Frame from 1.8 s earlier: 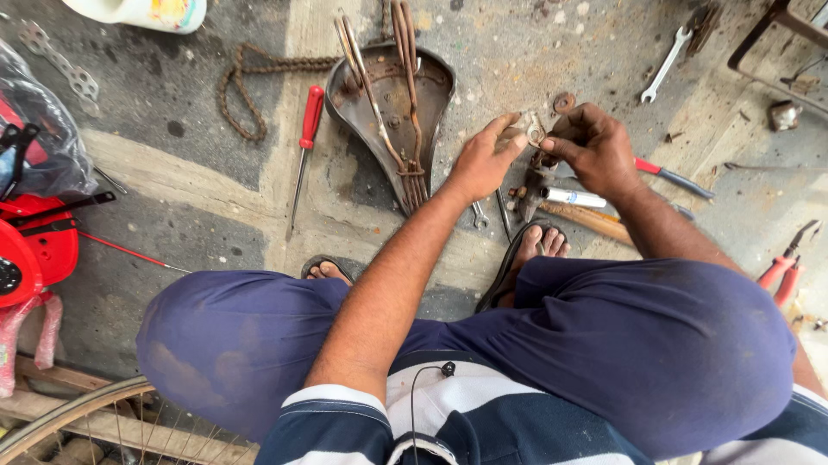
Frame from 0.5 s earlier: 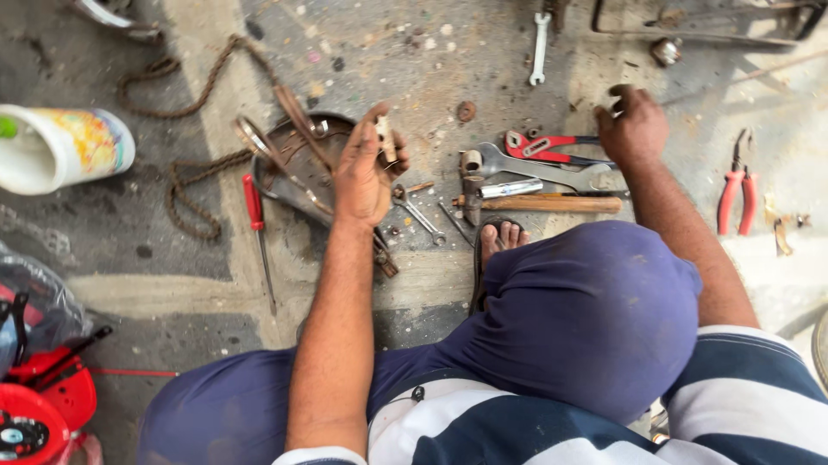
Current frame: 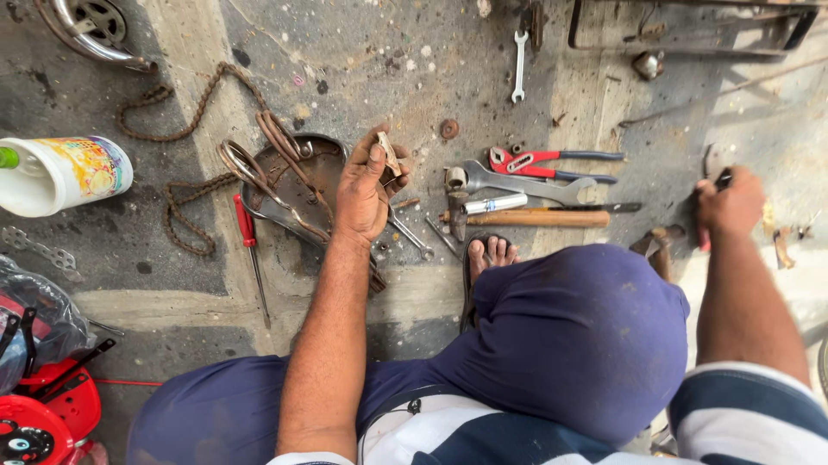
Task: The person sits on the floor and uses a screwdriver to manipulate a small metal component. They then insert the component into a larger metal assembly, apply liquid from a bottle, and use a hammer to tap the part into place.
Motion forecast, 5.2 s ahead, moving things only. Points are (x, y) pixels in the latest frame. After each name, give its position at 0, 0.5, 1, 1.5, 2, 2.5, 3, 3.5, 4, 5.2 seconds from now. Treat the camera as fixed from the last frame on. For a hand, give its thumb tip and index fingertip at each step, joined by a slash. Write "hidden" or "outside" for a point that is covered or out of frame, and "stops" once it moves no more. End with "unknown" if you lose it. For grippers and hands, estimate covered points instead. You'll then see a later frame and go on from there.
red-handled screwdriver: (251, 248) (251, 248) (251, 248) (226, 215) (79, 205) (331, 212) (315, 229) (392, 222) (367, 212) (391, 201)
pale metal clamp plate: (389, 154) (339, 67) hidden hidden hidden (253, 82) (259, 83) (242, 79) (255, 91) (270, 94)
red-handled combination pliers: (710, 194) (651, 210) stops
left hand: (376, 149)/(384, 126) (354, 87)/(352, 59) (201, 121)/(206, 115) (244, 219)/(226, 217) (39, 139)/(117, 110) (216, 53)/(252, 53) (224, 54)/(253, 51) (208, 49)/(239, 54) (212, 52)/(252, 64) (231, 52)/(273, 65)
right hand: (700, 180)/(727, 173) (563, 113)/(577, 101) (405, 117)/(389, 82) (424, 184)/(379, 130) (232, 238)/(254, 227) (252, 143)/(262, 138) (246, 145)/(244, 131) (293, 127)/(310, 118) (274, 124)/(298, 122) (302, 121)/(324, 122)

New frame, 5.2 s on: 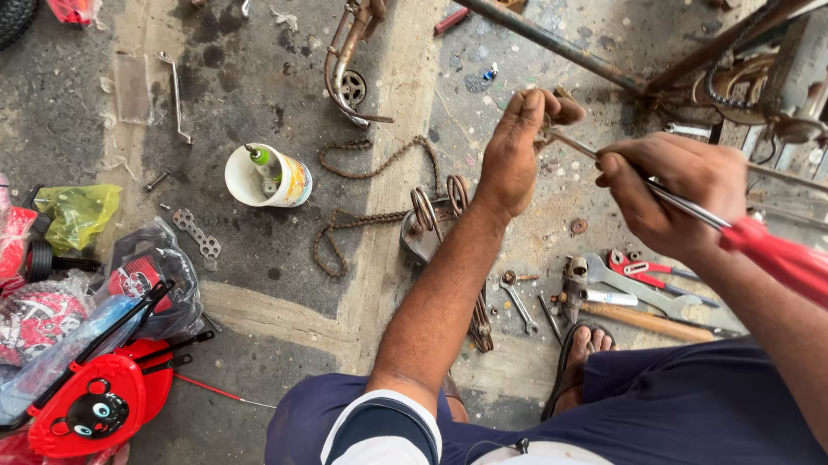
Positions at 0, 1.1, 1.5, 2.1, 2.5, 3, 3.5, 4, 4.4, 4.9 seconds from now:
red-handled screwdriver: (727, 230) (712, 238) (730, 222) (705, 241) (724, 239) (720, 228) (744, 174) (743, 170) (691, 173) (798, 177)
pale metal clamp plate: (546, 132) (541, 131) (539, 137) (541, 141) (547, 141) (544, 136) (551, 132) (540, 198) (532, 248) (532, 248)
ring-shaped metal seat clamp: (577, 267) (577, 267) (577, 267) (577, 267) (577, 267) (577, 267) (577, 267) (577, 267) (572, 220) (563, 143)
left hand: (531, 94)/(558, 110) (531, 87)/(557, 107) (530, 90)/(555, 108) (539, 91)/(562, 116) (543, 94)/(564, 116) (538, 90)/(559, 112) (570, 127)/(570, 128) (551, 205)/(554, 201) (576, 250)/(592, 247) (553, 164)/(554, 129)
right hand: (616, 154)/(617, 159) (599, 175)/(596, 164) (599, 173)/(601, 160) (600, 186)/(591, 171) (607, 186)/(596, 174) (608, 185)/(598, 176) (608, 165)/(606, 155) (629, 172)/(627, 162) (608, 177)/(611, 161) (645, 157)/(646, 143)

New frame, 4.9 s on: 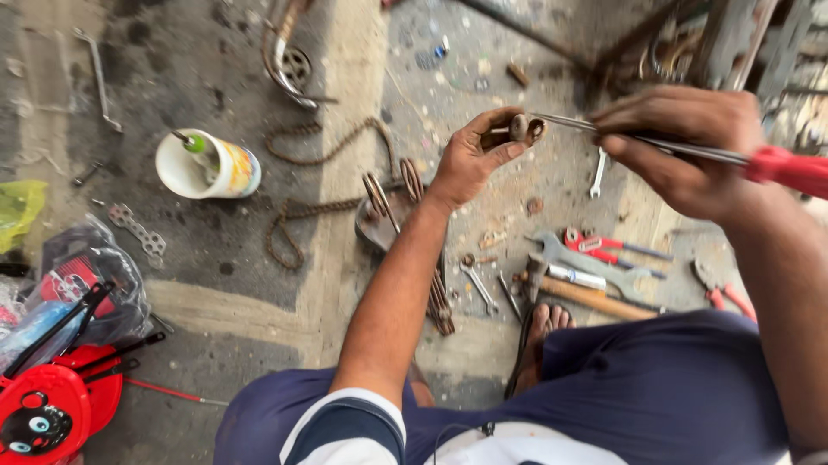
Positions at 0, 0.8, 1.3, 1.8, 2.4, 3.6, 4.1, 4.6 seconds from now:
red-handled screwdriver: (750, 163) (743, 161) (695, 175) (745, 187) (698, 207) (646, 185) (646, 199) (646, 199)
ring-shaped metal seat clamp: (525, 129) (522, 117) (518, 114) (503, 114) (506, 115) hidden hidden (509, 211)
wooden-handled hammer: (585, 296) (585, 296) (585, 296) (585, 296) (585, 296) (585, 296) (650, 264) (654, 268)
left hand: (517, 151)/(517, 114) (527, 135)/(525, 94) (526, 127)/(517, 97) (486, 119)/(505, 92) (488, 114)/(507, 98) (520, 209)/(520, 198) (537, 173)/(534, 179) (568, 254)/(564, 254)
right hand: (605, 144)/(606, 129) (609, 114)/(610, 112) (585, 130)/(587, 124) (612, 109)/(608, 115) (577, 133)/(581, 130) (654, 205)/(657, 188) (609, 279)/(613, 243) (615, 287)/(617, 264)

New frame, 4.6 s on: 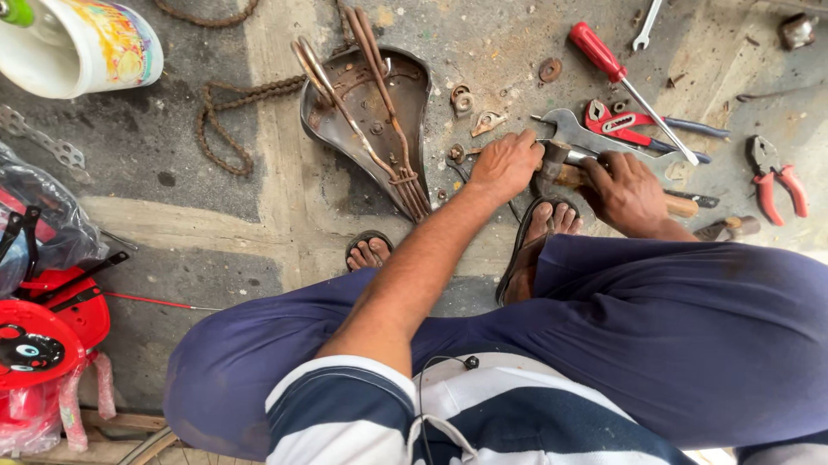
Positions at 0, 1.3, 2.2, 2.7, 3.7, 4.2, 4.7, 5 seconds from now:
red-handled screwdriver: (622, 80) (645, 76) (615, 201) (645, 204) (596, 98) (549, 125) stops
ring-shaped metal seat clamp: (462, 99) (462, 99) (462, 99) (462, 99) (462, 99) (467, 105) (473, 111) (432, 109)
rusty brown clamp plate: hidden (500, 46) (423, 19) (428, 23) (444, 19) hidden hidden hidden
bicycle saddle with rusty springs: (370, 119) (370, 119) (370, 119) (370, 119) (370, 119) (370, 119) (396, 119) (406, 117)
wooden-handled hammer: (605, 185) (566, 228) stops
left hand: (534, 155)/(531, 155) (484, 14)/outside outside outside outside (503, 151)/(519, 79) (359, 131)/(354, 120) (389, 146)/(383, 157)
right hand: (580, 192)/(586, 166) (688, 137)/(686, 127) (492, 52)/(516, 54) (511, 41)/(537, 68) (624, 142)/(642, 139) (549, 113)/(546, 77) (446, 107)/(465, 103) (404, 106)/(428, 96)

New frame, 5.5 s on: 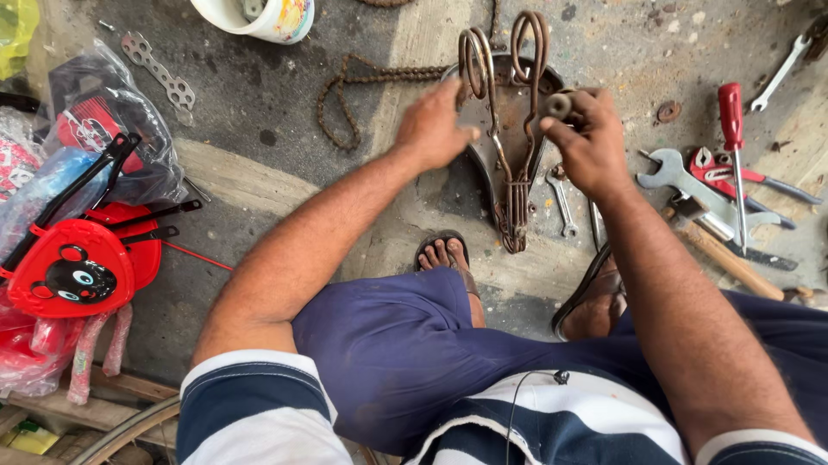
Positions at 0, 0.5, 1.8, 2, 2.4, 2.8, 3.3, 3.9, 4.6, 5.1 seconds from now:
ring-shaped metal seat clamp: (559, 107) (530, 139) (515, 119) (522, 126) (514, 127) (508, 121) (512, 124) (506, 123) (508, 126) (515, 111)
left hand: (489, 118)/(462, 66) (526, 132)/(522, 126) (513, 119)/(510, 113) (505, 91)/(513, 129) (483, 77)/(513, 111) (510, 125)/(512, 104) (506, 130)/(508, 106) (501, 132)/(500, 110) (505, 127)/(507, 125) (510, 129)/(503, 115)
right hand: (541, 121)/(551, 106) (508, 151)/(527, 119) (562, 133)/(569, 120) (494, 154)/(512, 135) (483, 145)/(494, 139) (561, 118)/(557, 100) (543, 116)/(535, 108) (526, 119)/(514, 104) (522, 116)/(510, 108) (522, 135)/(514, 112)

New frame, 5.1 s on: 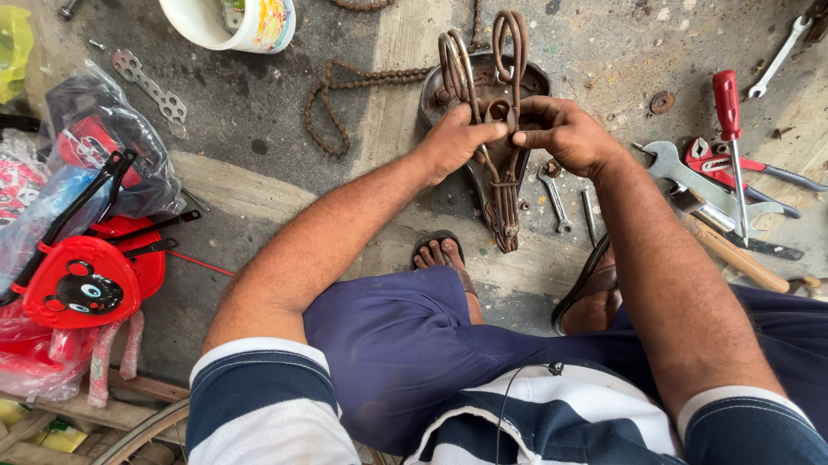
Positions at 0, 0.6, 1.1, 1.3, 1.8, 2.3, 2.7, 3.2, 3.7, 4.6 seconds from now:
ring-shaped metal seat clamp: (499, 114) (496, 124) (498, 127) (498, 130) (497, 114) (535, 140) (493, 121) (571, 89) (674, 47) (613, 57)
bicycle saddle with rusty springs: (489, 116) (486, 118) (485, 119) (485, 120) (480, 117) (480, 116) (481, 116) (440, 117) (456, 112) (456, 112)
wooden-handled hammer: (724, 249) (724, 249) (724, 249) (724, 249) (724, 249) (724, 249) (724, 249) (724, 249) (724, 249) (736, 224)
left hand: (501, 132)/(494, 119) (498, 121)/(498, 129) (493, 113)/(496, 124) (496, 114)/(498, 127) (478, 94)/(508, 123) (495, 119)/(496, 108) (473, 83)/(495, 111) (440, 99)/(424, 132) (673, 59)/(663, 45) (609, 71)/(624, 29)
right hand: (512, 138)/(504, 116) (508, 137)/(505, 117) (509, 141)/(504, 116) (508, 138)/(506, 100) (506, 106)/(511, 101) (532, 123)/(523, 107) (481, 142)/(482, 129) (597, 81)/(639, 69) (726, 38)/outside (709, 238)/(723, 218)

